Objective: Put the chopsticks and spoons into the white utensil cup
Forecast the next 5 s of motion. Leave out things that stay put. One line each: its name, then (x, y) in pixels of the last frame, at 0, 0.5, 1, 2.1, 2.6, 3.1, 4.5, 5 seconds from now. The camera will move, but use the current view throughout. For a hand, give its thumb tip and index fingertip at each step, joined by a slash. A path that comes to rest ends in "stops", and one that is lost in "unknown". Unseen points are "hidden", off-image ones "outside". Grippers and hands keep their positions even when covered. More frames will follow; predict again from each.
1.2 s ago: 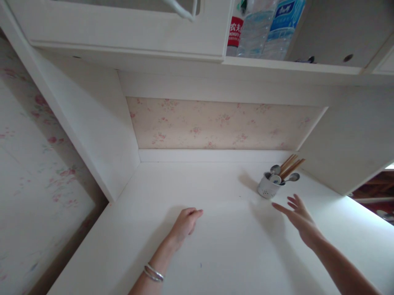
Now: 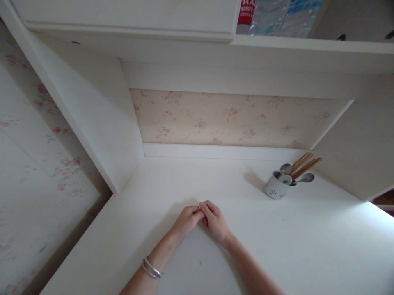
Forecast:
left hand: (206, 209)/(208, 222) (206, 210)/(209, 222) (206, 211)/(208, 222) (205, 211)/(207, 222) (205, 212)/(206, 222) (205, 212)/(206, 222) (207, 209)/(204, 221) (207, 209)/(197, 218)
right hand: (201, 202)/(200, 213) (199, 206)/(200, 214) (199, 207)/(201, 214) (198, 208)/(200, 214) (198, 207)/(200, 213) (198, 208)/(200, 214) (203, 203)/(203, 205) (265, 188)/(284, 194)

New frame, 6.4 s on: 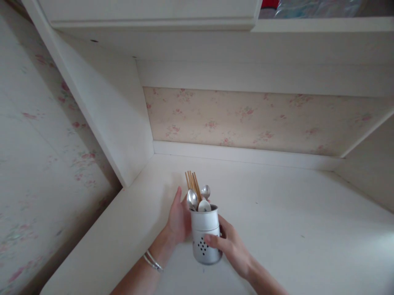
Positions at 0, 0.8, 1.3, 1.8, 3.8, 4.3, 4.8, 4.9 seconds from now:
white perforated utensil cup: (206, 235) (211, 238) (214, 240) (215, 240) (204, 232) (205, 228) (215, 215) (223, 203)
bunch of chopsticks and spoons: (197, 194) (186, 201) (184, 205) (186, 202) (159, 179) (163, 180) stops
wooden chopstick: hidden hidden hidden hidden hidden (163, 155) (154, 177) (152, 175)
left hand: (183, 189)/(201, 193) (179, 189)/(190, 190) (187, 192)/(187, 189) (192, 200)/(188, 187) (171, 162)/(168, 163) (166, 158)/(163, 160) (160, 160)/(158, 159) (160, 167)/(158, 164)
right hand: (206, 235)/(202, 218) (216, 219)/(203, 229) (220, 215)/(204, 227) (222, 217)/(204, 227) (218, 239)/(203, 239) (216, 237)/(200, 238) (221, 221)/(209, 206) (224, 212)/(220, 195)

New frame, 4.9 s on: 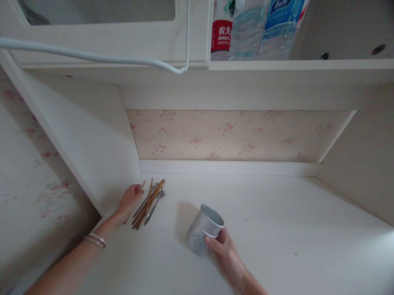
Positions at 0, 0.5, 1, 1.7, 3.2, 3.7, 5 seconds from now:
white perforated utensil cup: (204, 230) (190, 190) (179, 177) (179, 180) stops
wooden chopstick: (136, 199) (128, 203) stops
left hand: (145, 190)/(143, 187) (172, 229)/(159, 234) (173, 227)/(160, 234) (176, 229)/(161, 236) (200, 244)/(196, 264) (200, 243)/(194, 260) (201, 242)/(197, 260)
right hand: (208, 239)/(206, 218) (186, 198)/(196, 184) (177, 184)/(186, 173) (193, 237)/(193, 244) (197, 238)/(200, 257) stops

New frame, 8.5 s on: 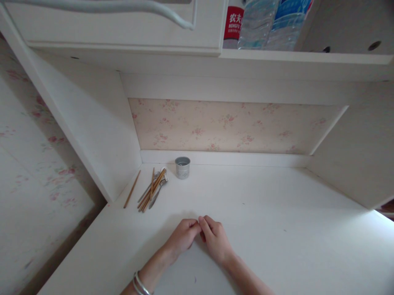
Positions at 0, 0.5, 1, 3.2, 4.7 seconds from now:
bunch of chopsticks and spoons: (153, 190) (153, 190) (153, 190) hidden (132, 240)
wooden chopstick: (132, 189) (132, 189) (132, 189) hidden (132, 216)
wooden chopstick: (152, 184) (152, 184) (152, 184) hidden (151, 206)
right hand: (200, 217)/(202, 234) (200, 218)/(202, 234) (200, 217)/(202, 234) (196, 218)/(197, 234) (199, 215)/(197, 228)

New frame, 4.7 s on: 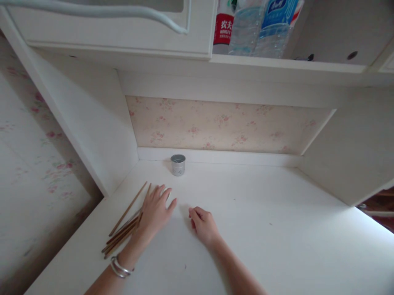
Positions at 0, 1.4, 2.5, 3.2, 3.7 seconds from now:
white perforated utensil cup: (178, 165) (185, 172) (197, 204) stops
bunch of chopsticks and spoons: (127, 230) (140, 218) stops
wooden chopstick: (146, 199) (138, 210) hidden (149, 185) (196, 175)
left hand: (177, 200)/(173, 192) (192, 221)/(186, 225) (154, 194)/(151, 200) (152, 171)/(150, 177) (196, 169)/(197, 172)
right hand: (191, 208)/(189, 220) (189, 173)/(188, 173) (214, 208)/(214, 203) (213, 204)/(212, 202) (213, 203)/(213, 202)

